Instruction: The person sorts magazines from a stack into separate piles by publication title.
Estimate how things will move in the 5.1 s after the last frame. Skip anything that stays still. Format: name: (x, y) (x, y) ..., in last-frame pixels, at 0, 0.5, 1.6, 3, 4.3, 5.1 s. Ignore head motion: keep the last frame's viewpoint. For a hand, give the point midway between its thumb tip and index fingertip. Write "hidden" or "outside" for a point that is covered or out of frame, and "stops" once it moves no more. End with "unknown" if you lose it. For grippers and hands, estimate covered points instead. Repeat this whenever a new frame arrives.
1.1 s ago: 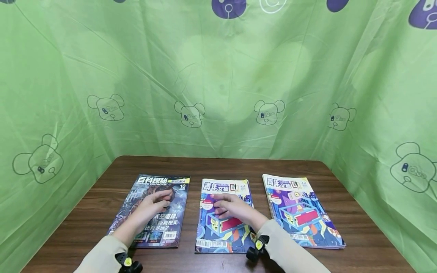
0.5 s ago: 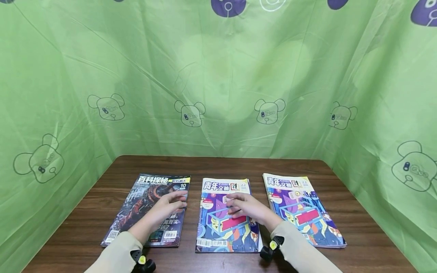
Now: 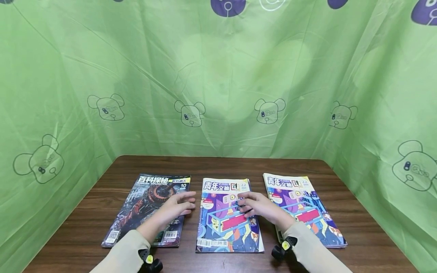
colorful purple illustrated magazine: (229, 213) (229, 213) (229, 212) (228, 207) (241, 202) (264, 202)
left hand: (191, 201) (193, 200) (198, 206) (204, 202) (215, 199) (236, 202)
right hand: (240, 200) (250, 199) (257, 200) (258, 199) (263, 197) (289, 198)

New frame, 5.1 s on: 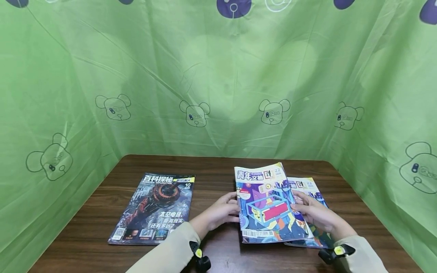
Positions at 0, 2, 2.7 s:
colorful purple illustrated magazine: (268, 202) (308, 209) (307, 211)
left hand: (240, 202) (282, 211) (281, 211)
right hand: (294, 199) (332, 207) (333, 206)

